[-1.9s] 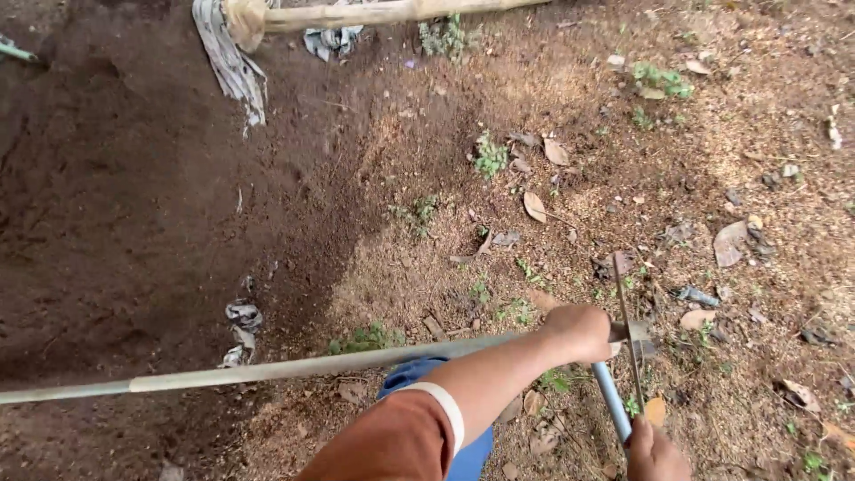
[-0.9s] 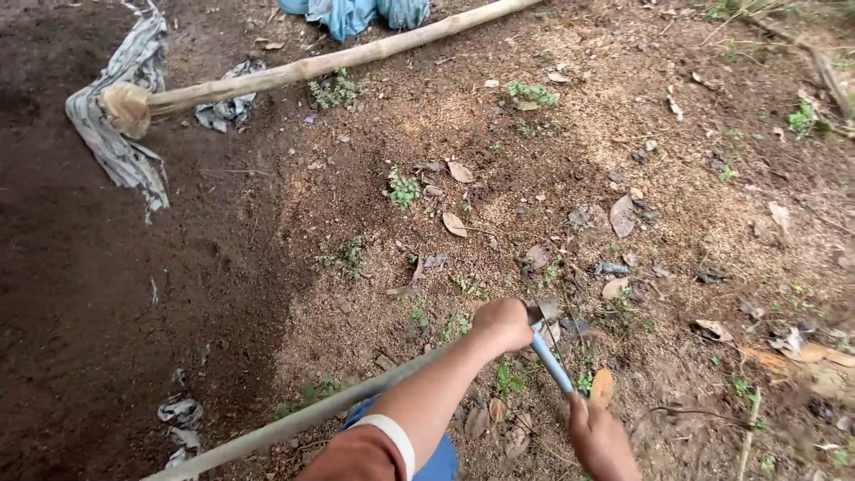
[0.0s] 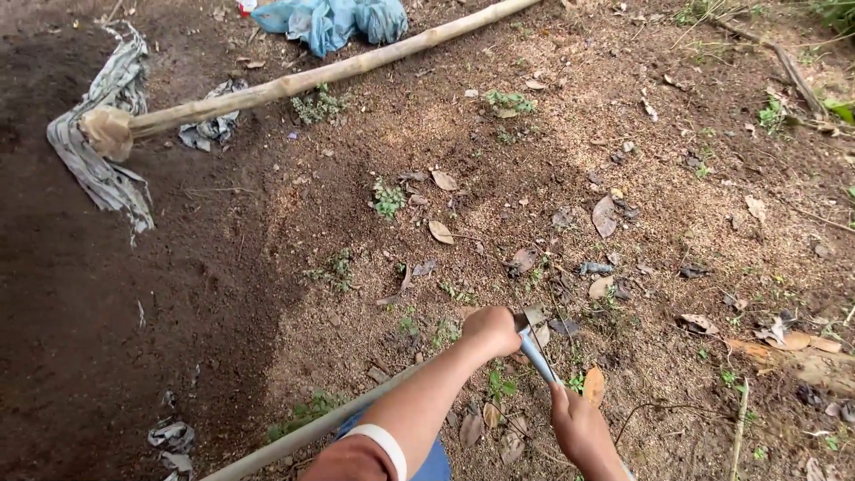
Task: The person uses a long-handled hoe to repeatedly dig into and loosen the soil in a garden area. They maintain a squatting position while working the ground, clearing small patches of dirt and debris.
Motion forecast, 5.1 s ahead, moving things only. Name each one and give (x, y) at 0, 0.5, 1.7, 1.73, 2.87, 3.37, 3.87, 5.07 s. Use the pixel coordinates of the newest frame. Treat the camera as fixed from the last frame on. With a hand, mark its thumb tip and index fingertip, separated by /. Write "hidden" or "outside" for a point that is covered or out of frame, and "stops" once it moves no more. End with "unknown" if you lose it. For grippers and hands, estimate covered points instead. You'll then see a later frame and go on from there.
long grey pipe: (321, 426) (325, 413) (301, 432) (308, 430) (223, 476) (233, 472) (234, 468) (318, 411)
thin hacksaw blade: (537, 337) (534, 346) (543, 348) (540, 337) (524, 288) (548, 321) (553, 319) (531, 322)
right hand: (553, 384)/(546, 410) (553, 396)/(547, 423) (570, 394)/(564, 421) (562, 387)/(557, 416) (553, 354)/(551, 392) (582, 386)/(583, 429) (579, 375)/(583, 417) (546, 371)/(544, 396)

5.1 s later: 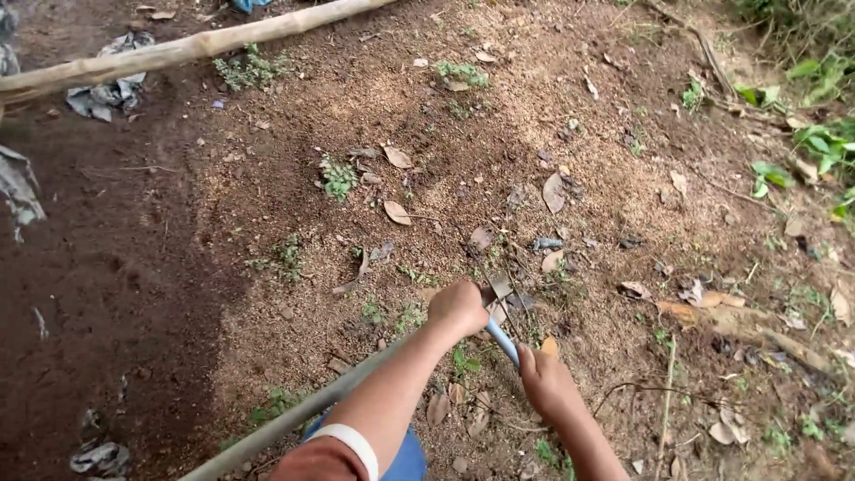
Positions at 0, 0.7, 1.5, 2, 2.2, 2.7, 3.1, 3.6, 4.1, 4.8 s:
long grey pipe: (287, 421) (289, 404) (296, 411) (301, 416) (304, 418) outside (255, 470) (329, 405) (323, 418) (311, 422)
thin hacksaw blade: (501, 305) (474, 294) (483, 327) (478, 325) (481, 331) (499, 337) (503, 348) (479, 293) (481, 308) (508, 343)
left hand: (483, 321)/(473, 317) (454, 318)/(458, 315) (462, 311)/(479, 281) (466, 316)/(480, 287) (463, 313)/(458, 323) (473, 329)/(471, 329) (474, 336)/(472, 336) (472, 335)/(468, 330) (470, 339)/(465, 334) (473, 334)/(468, 340)
right hand: (519, 352)/(516, 375) (519, 361)/(527, 391) (498, 374)/(507, 396) (498, 382)/(497, 370) (501, 377)/(492, 373) (522, 375)/(496, 387) (529, 385)/(510, 391) (527, 375)/(516, 401) (526, 390)/(526, 423) (565, 434)/(570, 471)

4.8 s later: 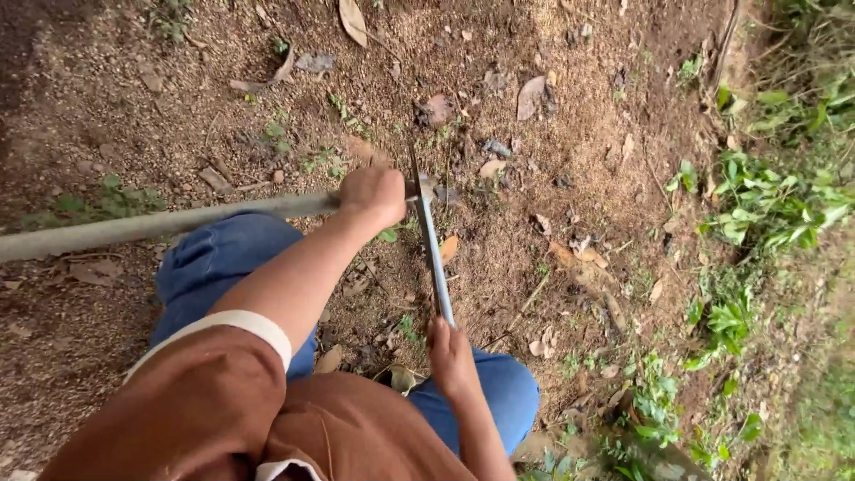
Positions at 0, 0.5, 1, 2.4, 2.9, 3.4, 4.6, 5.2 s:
long grey pipe: (160, 224) (152, 231) (129, 237) outside outside outside (139, 210) (166, 217)
thin hacksaw blade: (423, 224) (426, 226) (425, 180) (419, 149) (426, 151) (425, 163) (422, 210) (418, 225)
left hand: (393, 202)/(385, 205) (394, 201)/(399, 212) (394, 197)/(407, 196) (407, 189)/(399, 193) (406, 182)/(399, 181) (398, 174)/(396, 173) (392, 180)/(392, 171) (391, 187)/(390, 191)
right hand: (438, 320)/(429, 349) (436, 317)/(419, 341) (431, 276)/(416, 301) (426, 224)/(413, 259) (433, 226)/(419, 259) (434, 237)/(431, 258) (426, 270)/(426, 275) (425, 271)/(404, 275)

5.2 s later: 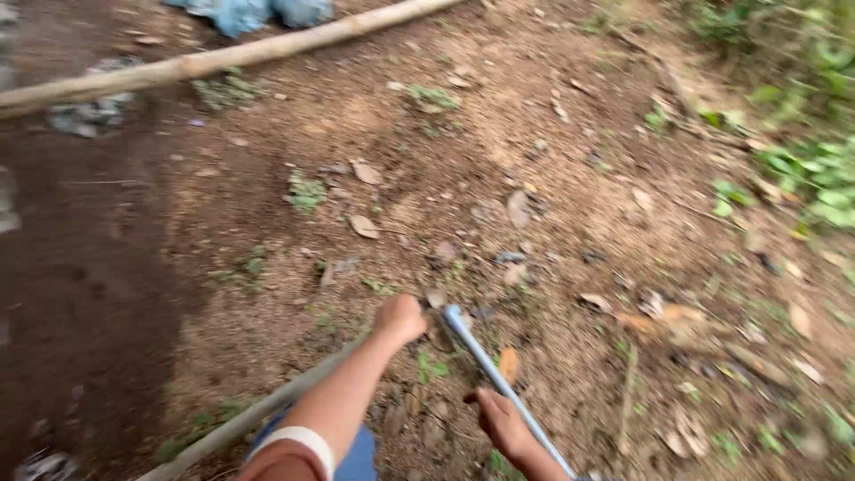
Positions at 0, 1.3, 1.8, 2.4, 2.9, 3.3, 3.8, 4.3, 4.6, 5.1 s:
long grey pipe: (254, 414) (279, 401) (268, 403) (277, 397) (262, 418) (251, 421) (243, 427) (241, 423) (235, 438) (248, 416)
thin hacksaw blade: (457, 350) (440, 315) (447, 328) (450, 326) (444, 309) (437, 291) (433, 300) (448, 313) (427, 286) (436, 305)
left hand: (414, 326)/(414, 330) (416, 326)/(417, 326) (410, 320)/(415, 323) (421, 320)/(419, 321) (431, 333)/(432, 333) (430, 326)/(437, 324) (430, 333)/(428, 336) (421, 325)/(432, 325) (424, 333)/(434, 331) (421, 324)/(420, 325)
right hand: (480, 391)/(463, 403) (450, 342)/(445, 362) (457, 367)/(454, 395) (498, 398)/(494, 392) (488, 390)/(487, 383) (482, 363)/(480, 344) (479, 373)/(477, 361) (485, 396)/(492, 383) (469, 353)/(470, 346) (485, 392)/(484, 376)

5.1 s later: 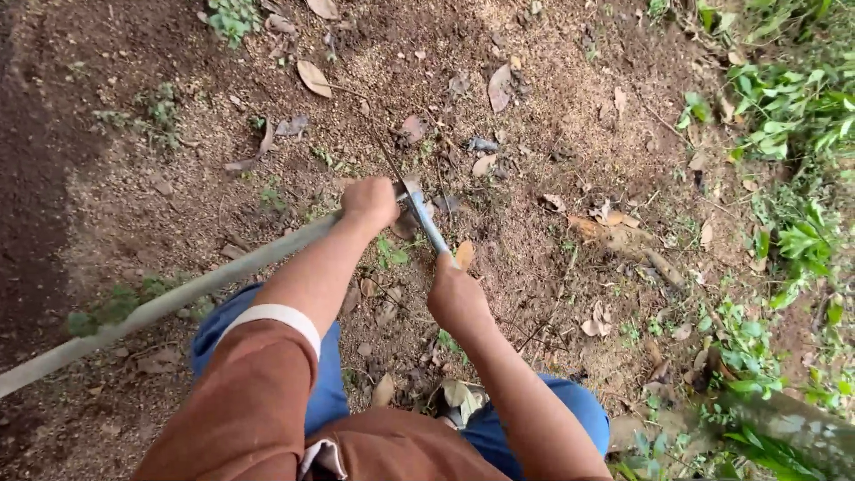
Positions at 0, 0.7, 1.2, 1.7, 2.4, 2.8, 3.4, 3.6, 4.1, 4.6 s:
long grey pipe: (180, 297) (79, 354) (37, 387) (47, 386) (212, 304) (218, 289) (213, 316) (201, 318) (190, 320) (201, 320)
thin hacksaw blade: (406, 191) (415, 228) (418, 222) (418, 223) (420, 245) (422, 243) (403, 224) (403, 230) (409, 248) (415, 249)
left hand: (386, 210)/(384, 211) (390, 221)/(377, 213) (391, 224)/(389, 221) (392, 221)/(390, 218) (385, 234)/(386, 232) (382, 223)/(390, 227) (389, 237)/(400, 243) (390, 242)/(393, 246) (386, 242)/(386, 245) (392, 244)/(393, 250)
right hand: (450, 284)/(449, 269) (424, 278)/(432, 281) (435, 264)/(425, 268) (436, 258)/(417, 269) (446, 287)/(430, 303) (452, 302)/(436, 322) (431, 279)/(425, 304) (429, 288)/(421, 313) (439, 311)/(429, 337) (444, 316)/(437, 339)

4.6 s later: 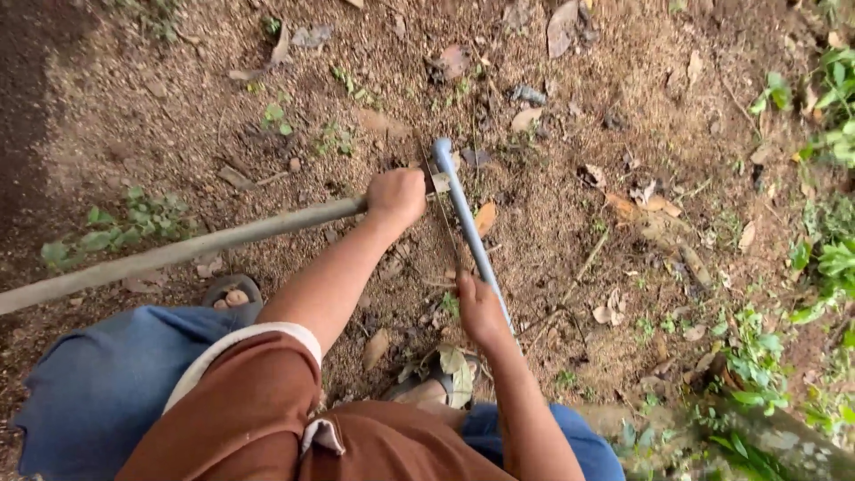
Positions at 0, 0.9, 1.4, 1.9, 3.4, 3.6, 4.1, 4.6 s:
thin hacksaw blade: (440, 203) (442, 199) (430, 173) (431, 191) (433, 184) (436, 187) (437, 208) (442, 212)
right hand: (461, 283)/(449, 305) (458, 265)/(444, 289) (449, 241)/(437, 262) (446, 246)/(441, 261) (446, 252)/(440, 271) (449, 247)/(439, 264) (455, 278)/(446, 293) (459, 284)/(446, 301)

